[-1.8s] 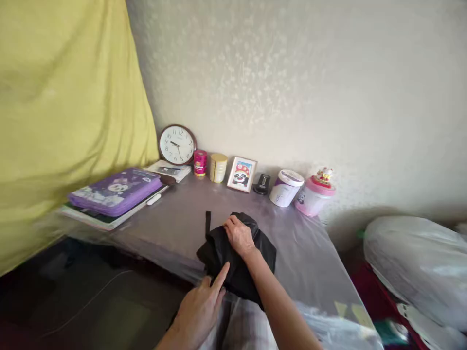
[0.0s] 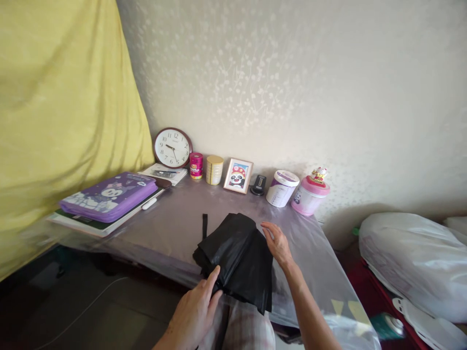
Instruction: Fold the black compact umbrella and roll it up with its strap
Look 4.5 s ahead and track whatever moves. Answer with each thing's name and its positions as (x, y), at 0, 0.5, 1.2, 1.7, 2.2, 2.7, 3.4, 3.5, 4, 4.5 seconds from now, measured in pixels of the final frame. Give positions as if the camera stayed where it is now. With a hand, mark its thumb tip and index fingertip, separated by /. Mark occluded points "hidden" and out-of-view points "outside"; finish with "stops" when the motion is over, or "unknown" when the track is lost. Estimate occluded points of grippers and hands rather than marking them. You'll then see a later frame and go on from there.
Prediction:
left hand: (216, 290)/(219, 269) (216, 289)/(217, 268) (215, 286)/(217, 267) (215, 281)/(215, 265) (214, 281)/(214, 265) (214, 286)/(209, 256) (214, 287)/(217, 260) (214, 287)/(216, 259) (214, 288)/(215, 262) (213, 290)/(215, 263)
right hand: (264, 229)/(260, 226) (274, 272)/(264, 261) (275, 279)/(268, 268) (260, 238)/(253, 233) (223, 221)/(219, 220) (216, 226)/(214, 229) (233, 239)/(227, 235) (234, 228)/(229, 225) (217, 239)/(215, 239) (230, 223)/(227, 224)

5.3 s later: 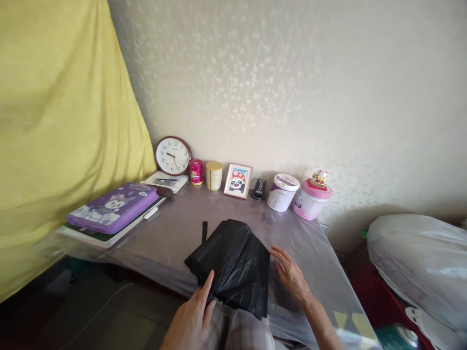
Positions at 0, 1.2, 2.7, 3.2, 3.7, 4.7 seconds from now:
black compact umbrella: (232, 264) (227, 267) (231, 263) (220, 241) (231, 264) (232, 268)
right hand: (277, 261)/(268, 251) (238, 236)/(230, 234) (242, 226)/(237, 222) (235, 227)/(228, 223) (239, 230)/(234, 227) (271, 282)/(258, 277)

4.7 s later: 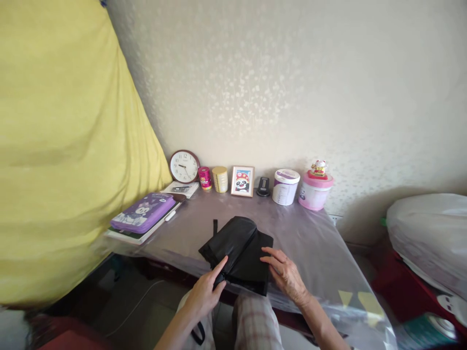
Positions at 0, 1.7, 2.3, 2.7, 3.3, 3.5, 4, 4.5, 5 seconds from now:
right hand: (272, 262)/(261, 259) (222, 236)/(220, 238) (222, 234)/(219, 235) (236, 235)/(233, 232) (241, 229)/(239, 227) (246, 224)/(243, 223) stops

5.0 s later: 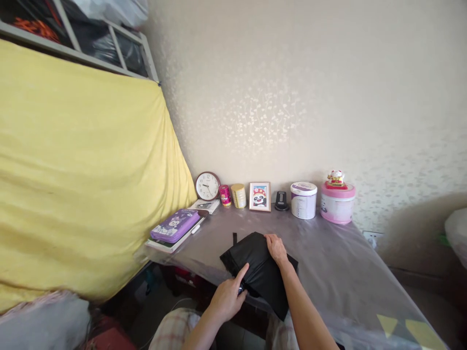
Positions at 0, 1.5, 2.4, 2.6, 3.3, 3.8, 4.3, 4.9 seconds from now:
right hand: (268, 238)/(263, 237) (290, 288)/(279, 278) (250, 233)/(246, 233) (245, 235)/(242, 236) (242, 241)/(241, 242) (266, 243)/(262, 239) (253, 251)/(248, 248) (259, 245)/(255, 243)

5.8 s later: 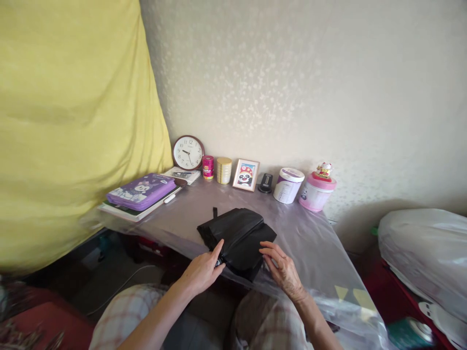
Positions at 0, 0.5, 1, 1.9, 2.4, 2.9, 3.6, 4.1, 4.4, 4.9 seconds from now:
black compact umbrella: (238, 241) (233, 242) (233, 243) (235, 242) (235, 239) (236, 240) (235, 234) stops
left hand: (222, 262)/(222, 240) (222, 263)/(222, 241) (221, 265)/(222, 245) (218, 265)/(232, 246) (219, 267)/(228, 246) (217, 269)/(226, 248) (222, 256)/(221, 237) (221, 250)/(218, 235) (222, 250)/(217, 234) (225, 254)/(223, 237)
right hand: (267, 257)/(259, 253) (249, 223)/(243, 220) (232, 215)/(228, 216) (229, 222)/(228, 223) (243, 235)/(237, 231) (249, 213)/(245, 209) (276, 244)/(268, 233) (267, 253)/(261, 238) (264, 249)/(255, 246) (252, 220)/(246, 217)

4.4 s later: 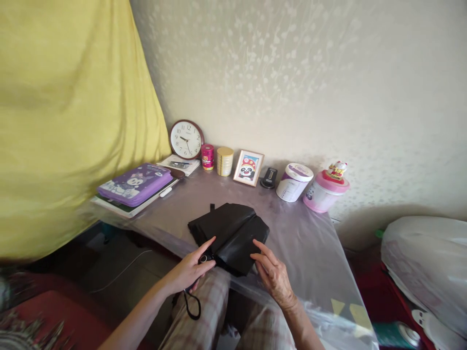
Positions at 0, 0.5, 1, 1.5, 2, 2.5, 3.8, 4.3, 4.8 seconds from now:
black compact umbrella: (230, 236) (229, 243) (229, 245) (231, 246) (231, 245) (233, 247) (303, 280) (251, 257) (239, 247)
left hand: (215, 259)/(212, 238) (217, 266)/(218, 243) (217, 269)/(220, 245) (217, 273)/(220, 251) (217, 275)/(227, 252) (219, 274)/(224, 250) (228, 315)/(237, 262) (222, 275)/(219, 248) (219, 270)/(215, 247)
right hand: (260, 262)/(251, 256) (250, 231)/(242, 227) (241, 224)/(235, 219) (226, 221)/(222, 221) (223, 222)/(221, 224) (236, 232)/(231, 230) unknown

